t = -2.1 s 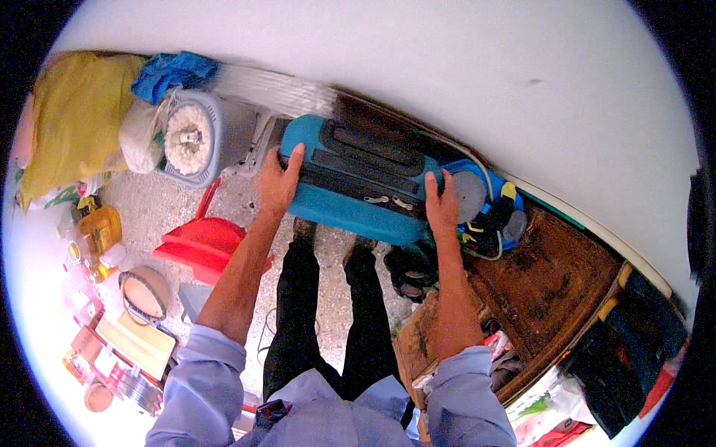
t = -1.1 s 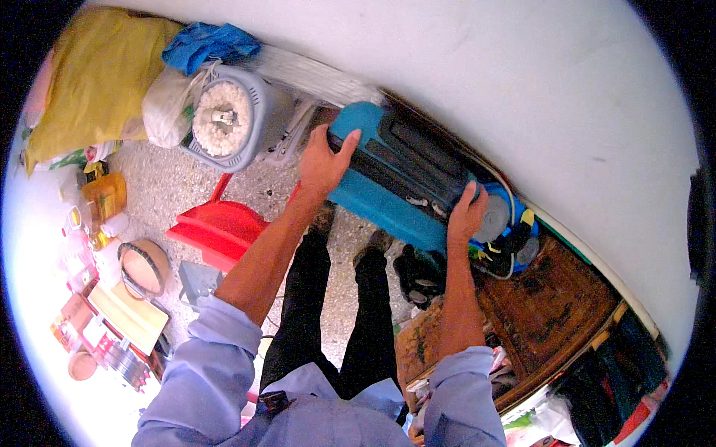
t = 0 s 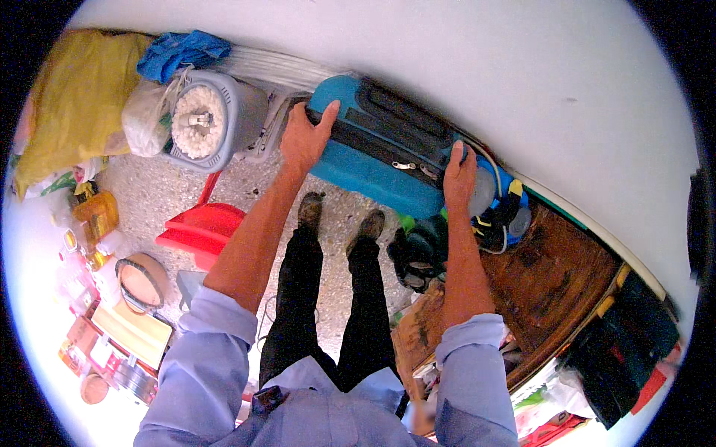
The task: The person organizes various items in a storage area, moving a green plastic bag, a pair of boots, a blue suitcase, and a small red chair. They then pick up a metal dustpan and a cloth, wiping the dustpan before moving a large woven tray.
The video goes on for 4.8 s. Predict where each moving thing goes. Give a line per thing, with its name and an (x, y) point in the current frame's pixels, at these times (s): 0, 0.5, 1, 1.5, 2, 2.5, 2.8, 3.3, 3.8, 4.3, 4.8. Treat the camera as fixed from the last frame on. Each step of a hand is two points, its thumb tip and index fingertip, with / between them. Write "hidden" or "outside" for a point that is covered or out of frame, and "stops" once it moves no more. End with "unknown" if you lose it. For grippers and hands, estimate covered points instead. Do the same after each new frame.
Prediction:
small red plastic chair: (205, 232) (205, 232) (205, 232) (227, 242) (254, 244) (285, 247) (308, 244) (347, 236) (355, 231) (355, 228) (362, 227)
left hand: (333, 107)/(302, 104) (280, 190)/(264, 180) (201, 229)/(172, 223) (201, 228)/(200, 225) (257, 234)/(253, 229) (315, 267)/(296, 253) (346, 280)/(328, 261) (385, 282)/(377, 268) (395, 274)/(386, 258) (407, 272)/(390, 253) (348, 314)/(335, 293)
right hand: (457, 143)/(465, 146) (415, 258)/(418, 252) (385, 306)/(387, 301) (355, 328)/(353, 324) (366, 341)/(363, 338) (354, 351)/(350, 348) (352, 352)/(349, 348) (357, 352)/(354, 349) (361, 351)/(357, 347) (361, 348)/(356, 346) (364, 354)/(360, 349)

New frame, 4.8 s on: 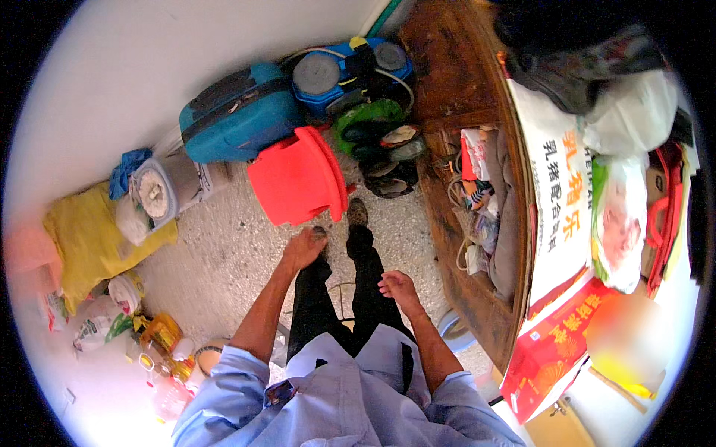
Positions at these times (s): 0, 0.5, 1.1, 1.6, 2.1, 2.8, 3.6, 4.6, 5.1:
left hand: (322, 241)/(307, 235) (266, 319)/(263, 319) (257, 334)/(257, 331) (246, 316)/(245, 314) (227, 316)/(224, 316) (225, 350)/(222, 341) (216, 317)/(213, 311) (242, 299)/(242, 293) (275, 320)/(273, 313)
right hand: (384, 277)/(380, 276) (388, 319)/(385, 316) (379, 338)/(377, 335) (359, 365)/(355, 363) (313, 373)/(310, 369) (305, 387)/(302, 387) (264, 381)/(262, 377) (258, 385)/(255, 379) (239, 376)/(235, 371)

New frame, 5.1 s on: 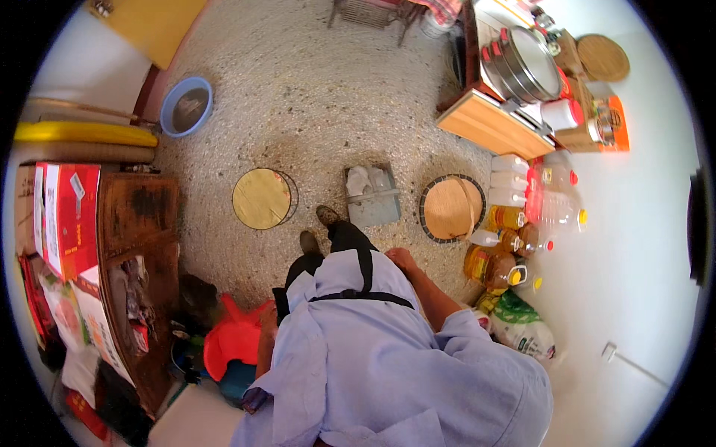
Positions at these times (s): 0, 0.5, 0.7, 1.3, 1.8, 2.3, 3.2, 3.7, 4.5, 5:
round woven basket tray with handle: (452, 208) (452, 208) (452, 208) (452, 208) (452, 208) (452, 208) (442, 209) (436, 212) (419, 201) (404, 225)
left hand: (280, 306)/(282, 307) (274, 305)/(276, 309) (278, 302)/(280, 307) (302, 298)/(297, 298) (337, 284)/(333, 287) (335, 330)/(333, 337) (376, 365)/(376, 370) (376, 341)/(375, 341) (424, 325)/(423, 324) (418, 335)/(419, 331)
right hand: (385, 256)/(387, 260) (389, 295)/(389, 295) (393, 297)/(393, 302) (428, 288)/(427, 294) (438, 297)/(435, 301) (451, 255)/(449, 261) (445, 227)/(447, 224) (464, 212)/(465, 212) (438, 179)/(444, 181) (419, 202)/(429, 205)

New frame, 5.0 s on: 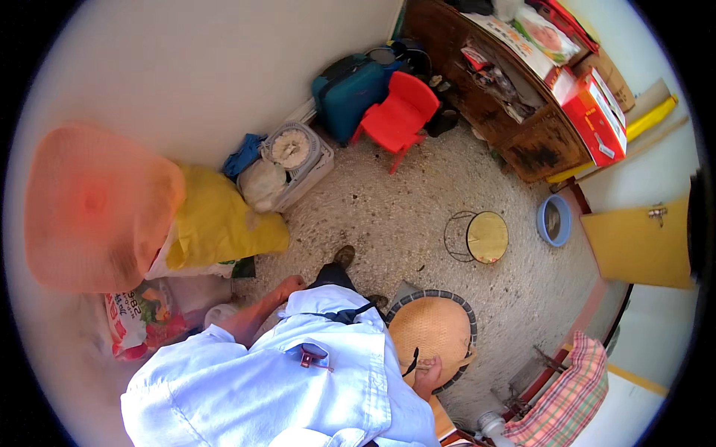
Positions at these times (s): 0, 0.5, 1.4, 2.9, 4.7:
round woven basket tray with handle: (430, 337) (442, 293) (289, 161) (268, 133) (288, 114)
left hand: (304, 288)/(302, 290) (312, 262)/(310, 264) (293, 149)/(288, 157) (252, 129)/(252, 134) (382, 175)/(376, 176)
right hand: (438, 357)/(434, 364) (463, 290)/(461, 296) (417, 207)/(415, 206) (396, 268)/(394, 269) (424, 296)/(417, 296)

